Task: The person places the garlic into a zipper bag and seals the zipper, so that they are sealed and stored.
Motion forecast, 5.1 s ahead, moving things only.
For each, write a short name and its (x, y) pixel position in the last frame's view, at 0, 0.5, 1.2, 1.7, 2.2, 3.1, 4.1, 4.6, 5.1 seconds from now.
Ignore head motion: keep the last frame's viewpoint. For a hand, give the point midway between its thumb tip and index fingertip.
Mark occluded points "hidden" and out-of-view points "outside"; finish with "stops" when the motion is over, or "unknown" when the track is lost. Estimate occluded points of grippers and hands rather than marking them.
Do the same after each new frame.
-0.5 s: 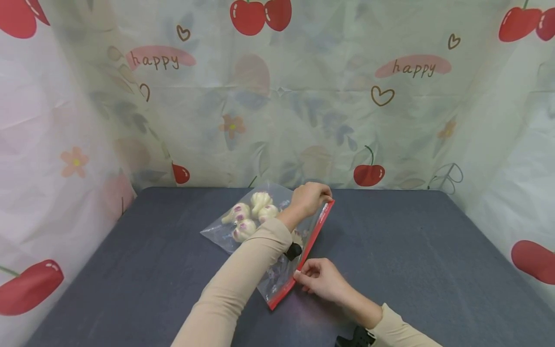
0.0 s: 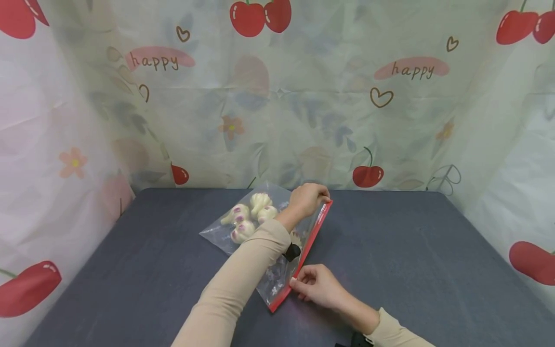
left hand: (328, 199) (328, 198) (328, 196) (330, 198) (330, 197) (329, 192) (302, 190) (244, 194) (233, 212)
right hand: (291, 281) (289, 283) (286, 288) (284, 289) (285, 286) (280, 301) (302, 275) (317, 249) (325, 236)

